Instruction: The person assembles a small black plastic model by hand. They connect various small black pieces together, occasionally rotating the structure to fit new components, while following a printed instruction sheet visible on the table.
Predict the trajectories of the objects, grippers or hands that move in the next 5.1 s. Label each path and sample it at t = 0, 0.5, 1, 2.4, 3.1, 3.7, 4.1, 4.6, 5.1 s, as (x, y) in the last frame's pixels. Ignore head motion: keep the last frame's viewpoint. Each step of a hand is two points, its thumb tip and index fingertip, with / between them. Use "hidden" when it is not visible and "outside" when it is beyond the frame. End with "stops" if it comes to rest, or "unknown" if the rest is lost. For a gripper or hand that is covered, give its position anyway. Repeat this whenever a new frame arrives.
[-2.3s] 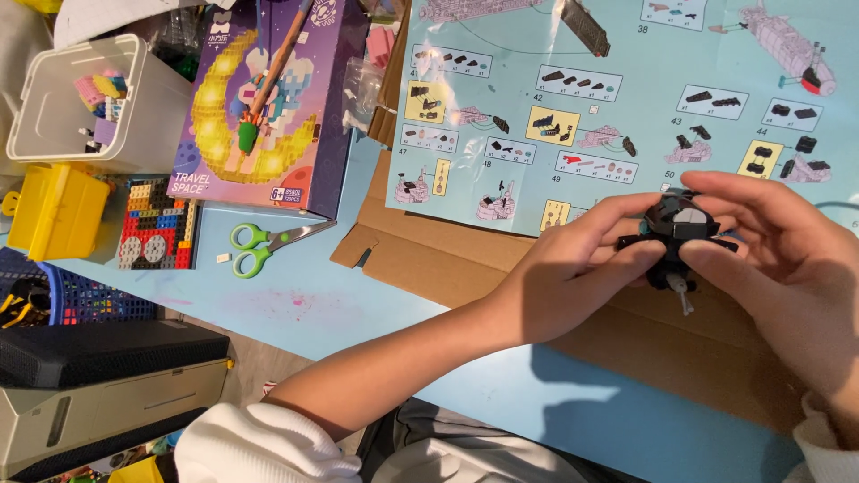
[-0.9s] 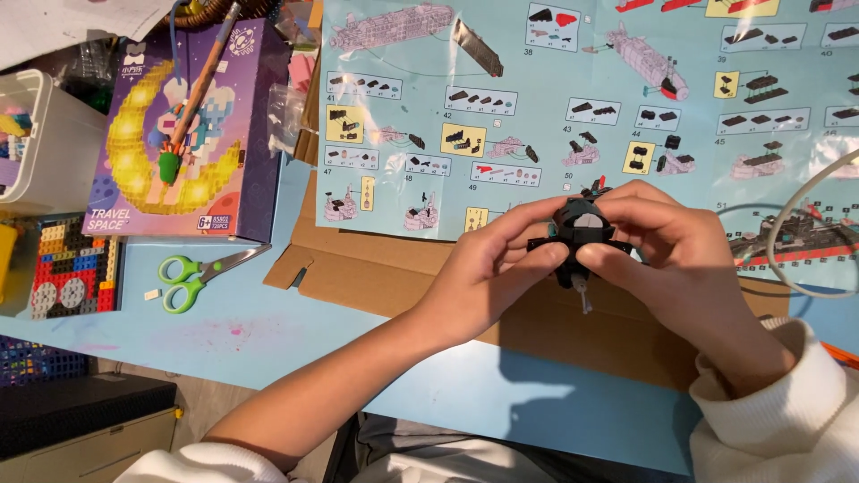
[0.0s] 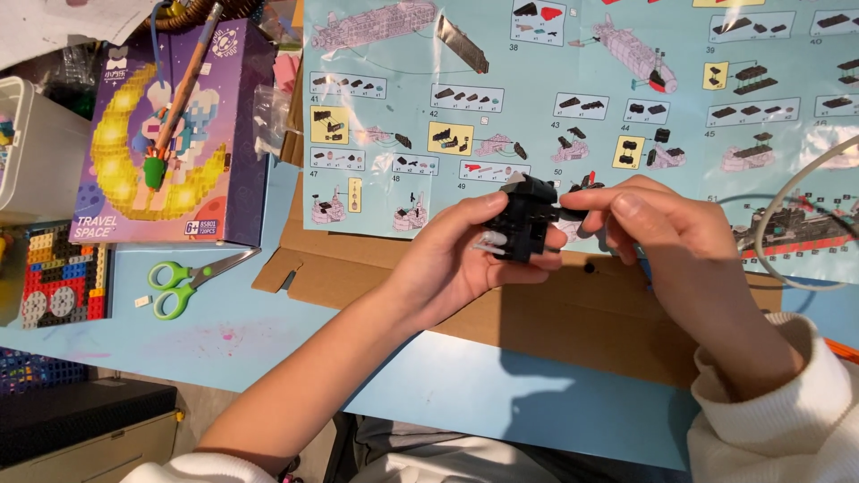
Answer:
black brick model: (523, 219) (517, 244) (508, 206) (524, 193) (514, 191) (530, 227) (524, 212) (537, 214) (553, 219)
small black and teal brick section: hidden hidden hidden hidden hidden (607, 206) (594, 213) (569, 232) (567, 240)
left hand: (505, 199)/(550, 207) (498, 221)/(554, 234) (487, 198)/(518, 185) (508, 220)/(493, 199) (507, 220)/(505, 172) (529, 249)/(537, 194) (509, 209)/(524, 177) (518, 205)/(533, 186) (539, 229)/(547, 188)
right hand: (622, 196)/(572, 203) (591, 233)/(565, 245) (590, 277)/(569, 266) (595, 277)/(572, 241) (596, 222)/(591, 196) (627, 217)/(609, 193) (606, 231)/(599, 193) (584, 239)/(585, 191) (590, 247)/(596, 204)

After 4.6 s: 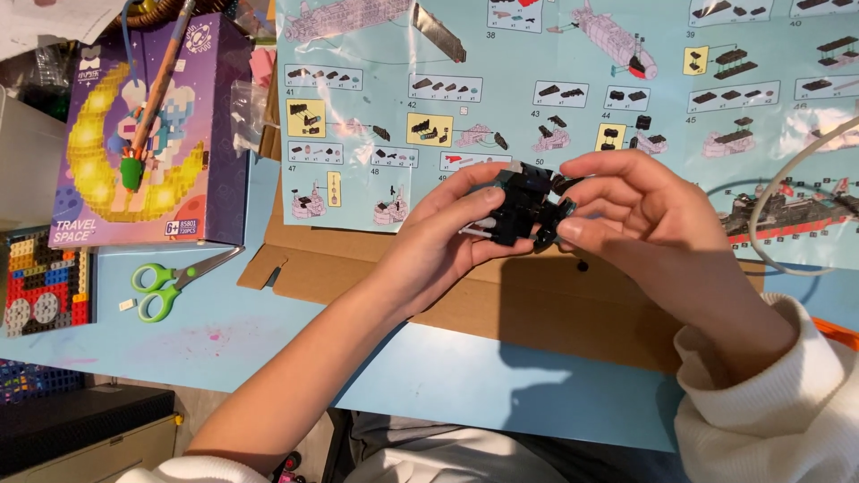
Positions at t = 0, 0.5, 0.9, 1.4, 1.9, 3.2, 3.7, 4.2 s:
black brick model: (518, 204) (534, 208) (532, 210) (527, 203) (516, 215) (619, 337) (454, 229) (406, 276)
small black and teal brick section: (552, 221) (551, 230) (550, 229) (550, 228) (547, 236) (581, 168) (488, 170) (573, 200)
left hand: (499, 196)/(514, 176) (520, 219)/(528, 177) (513, 213)/(526, 175) (516, 223)/(520, 164) (509, 245)/(512, 181) (605, 380)/(614, 296) (433, 232)/(436, 192) (405, 295)/(365, 247)
right hand: (565, 228)/(566, 180) (572, 236)/(577, 193) (557, 235)/(552, 201) (559, 225)/(558, 215) (569, 238)/(558, 215) (583, 186)/(592, 170) (524, 177)/(510, 158) outside/(741, 457)

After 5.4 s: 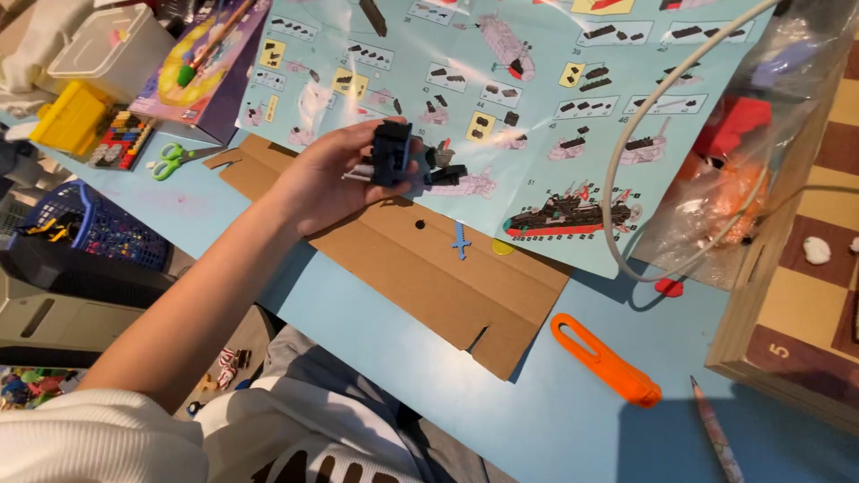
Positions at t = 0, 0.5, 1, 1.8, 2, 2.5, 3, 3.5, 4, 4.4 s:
black brick model: (391, 153) (392, 147) (370, 112) (384, 125) (397, 131) (422, 126) (421, 137) (439, 143) (452, 143) (454, 143)
left hand: (371, 131)/(409, 121) (373, 123)/(409, 123) (349, 86)/(393, 86) (352, 89)/(398, 95) (355, 96)/(404, 87) (385, 137)/(418, 125) (389, 157)/(414, 124) (411, 159)/(424, 127) (423, 161)/(428, 128) (421, 159)/(427, 129)

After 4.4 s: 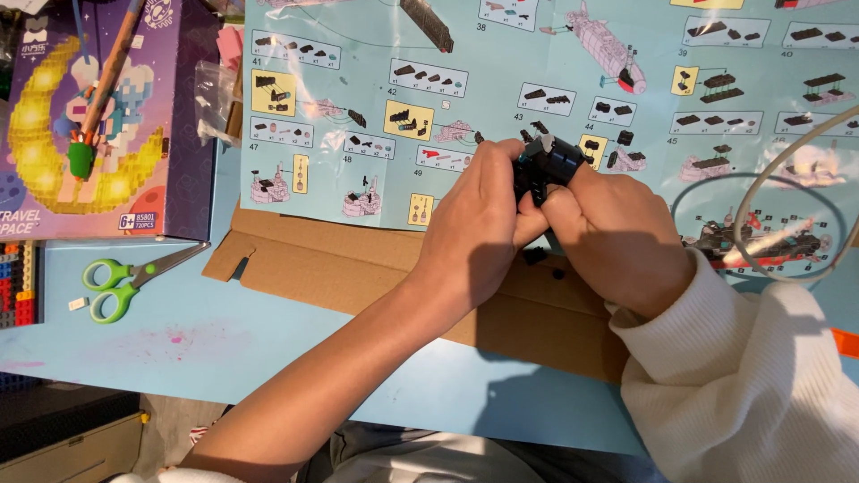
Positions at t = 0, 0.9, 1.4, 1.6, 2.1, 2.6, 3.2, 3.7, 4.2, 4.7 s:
black brick model: (548, 165) (564, 135) (548, 153) (544, 152) (542, 155) (542, 153) (541, 154) (514, 146) (500, 142) (489, 140)
black brick section with gray rods: hidden hidden hidden hidden hidden hidden hidden (560, 132) (567, 126) (581, 127)
left hand: (534, 201)/(519, 159) (525, 162)/(505, 100) (538, 177)/(533, 101) (536, 178)/(530, 112) (531, 185)/(529, 132) (528, 185)/(528, 127) (523, 187)/(528, 126) (509, 157)/(516, 107) (492, 139)/(502, 91) (481, 136)/(495, 92)
right hand: (561, 197)/(585, 219) (546, 178)/(587, 132) (549, 187)/(566, 167) (551, 182)/(561, 168) (543, 179)/(564, 160) (545, 179)/(562, 159) (549, 179)/(561, 159) (561, 161)/(562, 154) (571, 147)/(594, 176) (577, 152)/(607, 172)

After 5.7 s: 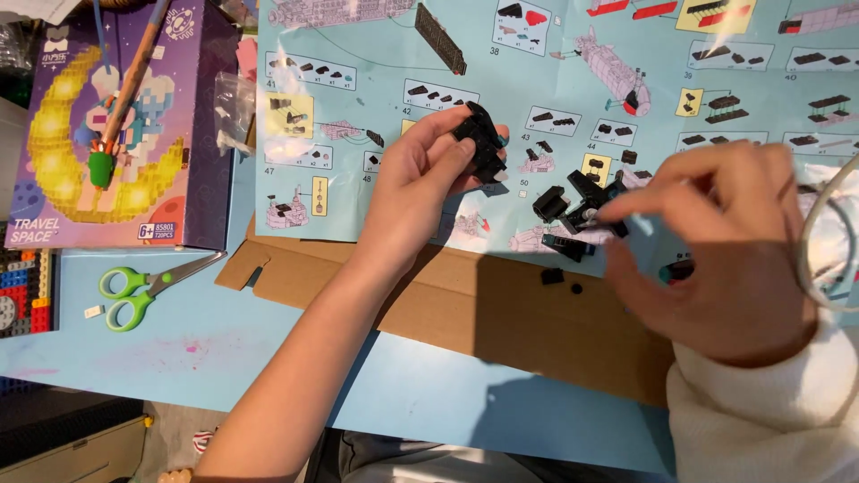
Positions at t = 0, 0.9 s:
black brick model: (481, 142) (518, 156)
small black square brick: (552, 276) (571, 220)
left hand: (467, 141)/(479, 120) (510, 175)/(511, 145)
right hand: (595, 239)/(590, 212) (575, 233)/(587, 224)

